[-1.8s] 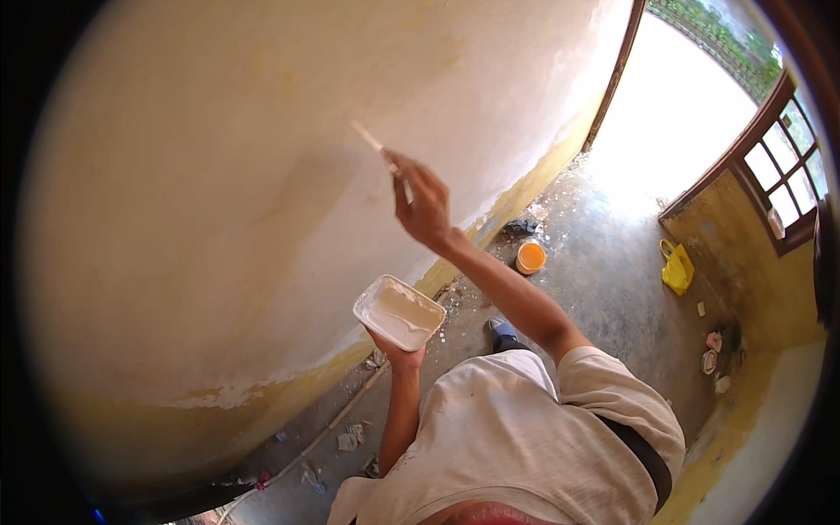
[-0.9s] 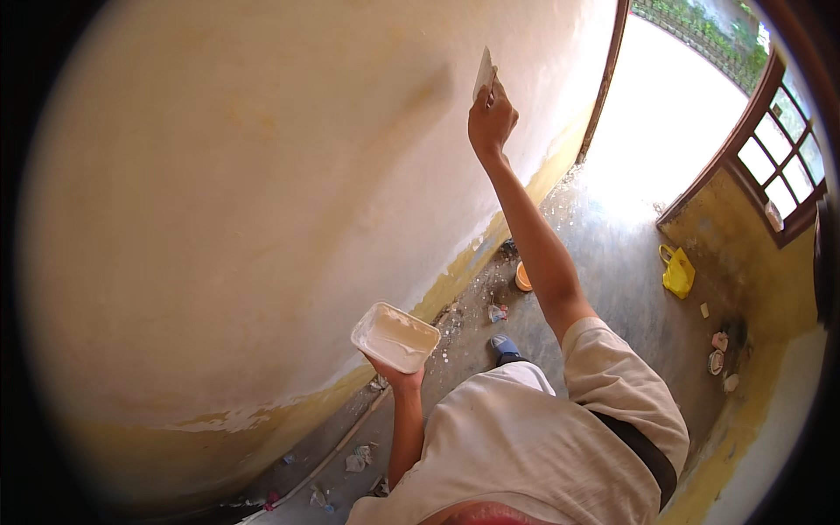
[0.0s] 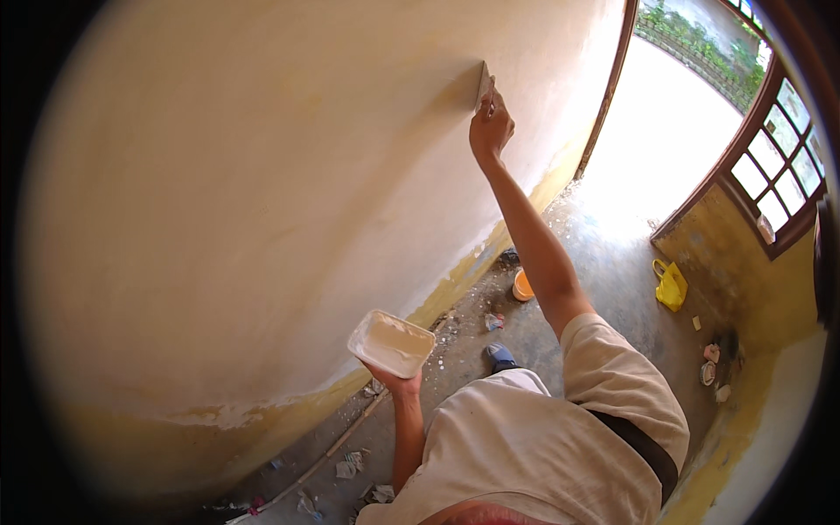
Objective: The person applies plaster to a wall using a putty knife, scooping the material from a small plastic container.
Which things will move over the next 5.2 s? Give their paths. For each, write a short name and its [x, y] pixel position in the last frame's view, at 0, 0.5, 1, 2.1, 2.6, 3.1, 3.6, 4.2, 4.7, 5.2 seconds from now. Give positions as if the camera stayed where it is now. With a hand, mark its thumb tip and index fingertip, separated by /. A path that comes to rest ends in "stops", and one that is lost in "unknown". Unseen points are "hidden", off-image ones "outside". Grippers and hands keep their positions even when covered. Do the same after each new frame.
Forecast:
white plastic plaster container: [391, 344] [387, 345] [381, 359] [393, 393] [404, 397] [420, 381] [426, 359] [406, 336] [391, 342] [397, 340]
wide putty knife: [483, 87] [357, 171] [303, 185] [391, 390] [405, 387] [430, 369] [451, 339] [483, 102] outside [502, 46]
left hand: [361, 350]/[372, 328] [355, 351]/[368, 329] [350, 365]/[362, 343] [363, 393]/[384, 371] [365, 393]/[399, 370] [380, 372]/[419, 353] [391, 354]/[420, 333] [376, 333]/[397, 312] [365, 345]/[380, 323] [366, 342]/[382, 323]
right hand: [488, 96]/[490, 82] [385, 204]/[376, 183] [321, 222]/[297, 197] [399, 389]/[408, 389] [412, 383]/[419, 387] [437, 367]/[439, 373] [468, 336]/[460, 330] [500, 97]/[492, 100] outside [515, 52]/[518, 41]

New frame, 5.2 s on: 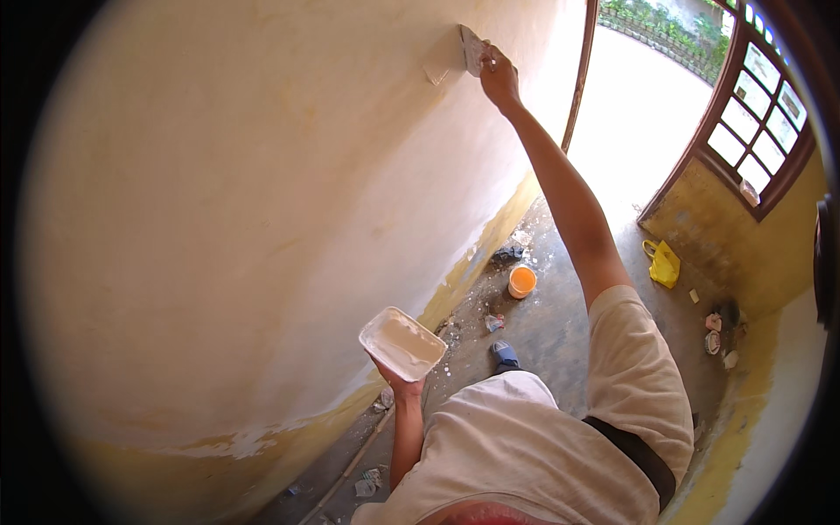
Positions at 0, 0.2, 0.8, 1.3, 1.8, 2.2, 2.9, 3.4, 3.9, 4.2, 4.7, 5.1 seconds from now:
wide putty knife: [472, 50] [437, 58] [426, 128] [316, 143] [460, 68] [360, 107] [475, 80] [341, 163] [447, 73] [339, 16] [444, 37] [364, 49]
right hand: [485, 55]/[487, 44] [438, 79]/[440, 64] [438, 127]/[432, 135] [333, 171]/[327, 153] [464, 73]/[465, 68] [362, 139]/[361, 110] [480, 82]/[482, 74] [348, 193]/[343, 163] [458, 69]/[449, 70] [330, 50]/[330, 23] [453, 53]/[451, 41] [362, 85]/[358, 59]

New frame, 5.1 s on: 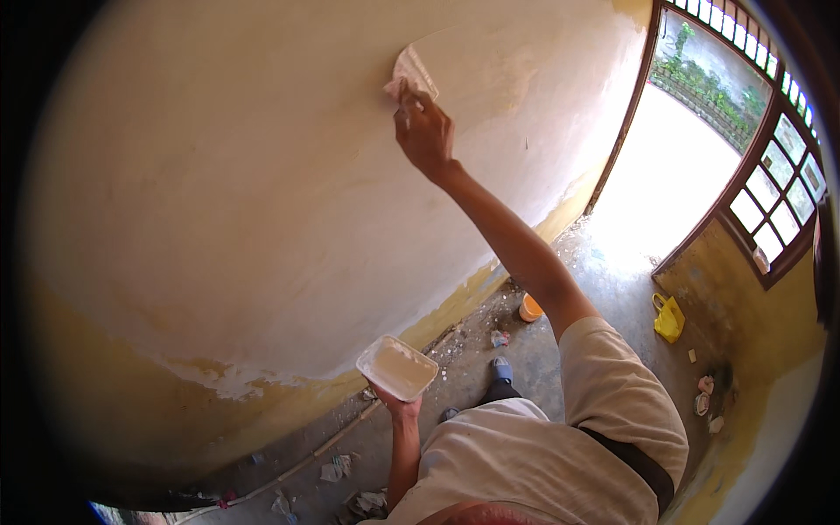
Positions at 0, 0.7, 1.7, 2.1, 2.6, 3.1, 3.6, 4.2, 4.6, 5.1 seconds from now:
white plastic plaster container: [396, 367] [399, 367] [396, 369] [397, 369] [395, 371] [404, 366] [429, 338] [455, 320] [467, 316] [461, 325]
wide putty knife: [411, 75] [479, 18] [365, 60] [496, 12] [350, 193] [454, 227] [528, 230] [526, 101] [534, 180] [524, 106]
left hand: [368, 372]/[383, 354] [368, 373]/[384, 354] [366, 373]/[380, 354] [367, 373]/[381, 353] [365, 376]/[381, 356] [376, 366]/[392, 349] [403, 338]/[417, 323] [432, 325]/[441, 309] [443, 323]/[450, 306] [440, 335]/[444, 316]
right hand: [404, 111]/[404, 84] [477, 36]/[479, 22] [374, 91]/[363, 60] [496, 27]/[495, 12] [368, 216]/[349, 199] [476, 232]/[470, 218] [543, 234]/[537, 229] [541, 88]/[536, 92] [546, 173]/[537, 176] [540, 100]/[525, 105]

